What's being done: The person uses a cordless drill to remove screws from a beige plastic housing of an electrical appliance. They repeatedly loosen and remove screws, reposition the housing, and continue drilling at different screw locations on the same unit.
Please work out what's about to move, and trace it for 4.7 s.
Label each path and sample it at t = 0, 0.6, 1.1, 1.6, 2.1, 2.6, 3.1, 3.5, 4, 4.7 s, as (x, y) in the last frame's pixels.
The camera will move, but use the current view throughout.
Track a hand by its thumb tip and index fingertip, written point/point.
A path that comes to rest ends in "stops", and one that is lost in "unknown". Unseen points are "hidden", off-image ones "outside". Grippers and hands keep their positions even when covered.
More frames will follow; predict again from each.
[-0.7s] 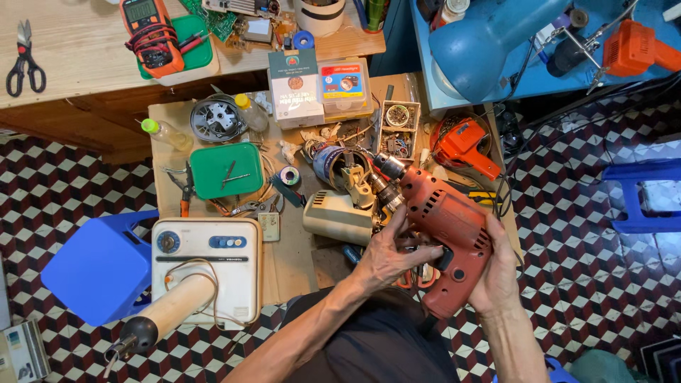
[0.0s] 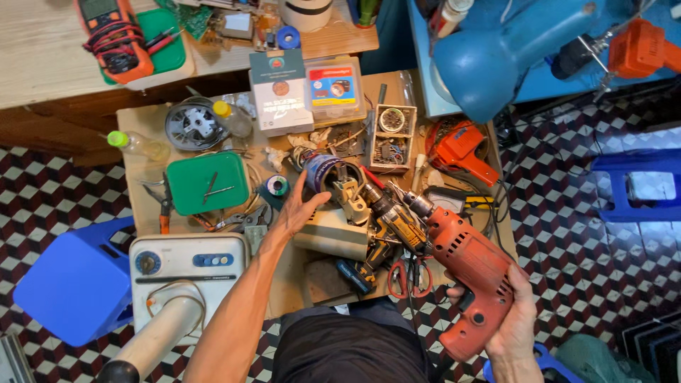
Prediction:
red electric drill: (472, 262) (454, 227) (436, 204) (439, 198) (439, 198) (439, 198) (439, 198) (439, 198) (439, 205) (463, 213)
beige plastic motor housing: (332, 233) (332, 233) (335, 238) (329, 235) (330, 249) (325, 282) (307, 273) (293, 268) stops
open can with blue-purple label: (328, 176) (328, 176) (328, 176) (328, 176) (325, 185) (321, 215) stops
left hand: (327, 194)/(303, 168) (320, 201)/(297, 179) (321, 200)/(296, 181) (304, 212)/(291, 203) (313, 189)/(304, 168) (264, 234)/(280, 226) (305, 281)/(250, 249) (292, 282)/(274, 257) (308, 281)/(285, 258) (309, 283)/(290, 255)
right hand: (515, 269)/(482, 250) (486, 230)/(454, 221) (462, 200)/(441, 202) (339, 222)/(356, 204) (351, 227)/(358, 229) (347, 241)/(341, 243) (334, 230)/(335, 232) (327, 234)/(338, 234) (461, 228)/(460, 234) (492, 243)/(468, 238)

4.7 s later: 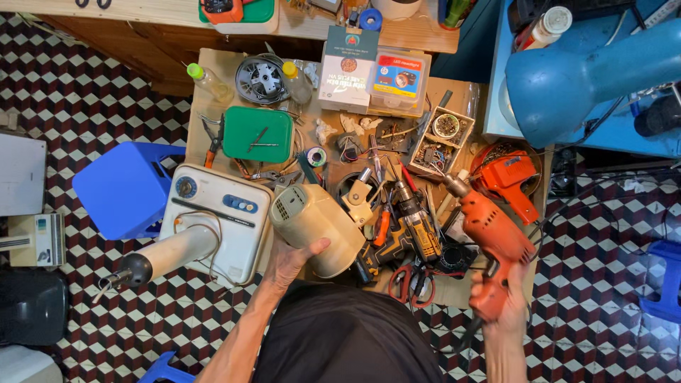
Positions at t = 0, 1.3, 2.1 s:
red electric drill: (496, 231) (429, 239) (427, 240)
right hand: (518, 268)/(494, 257) (417, 257)/(443, 229) (414, 257)/(438, 229)

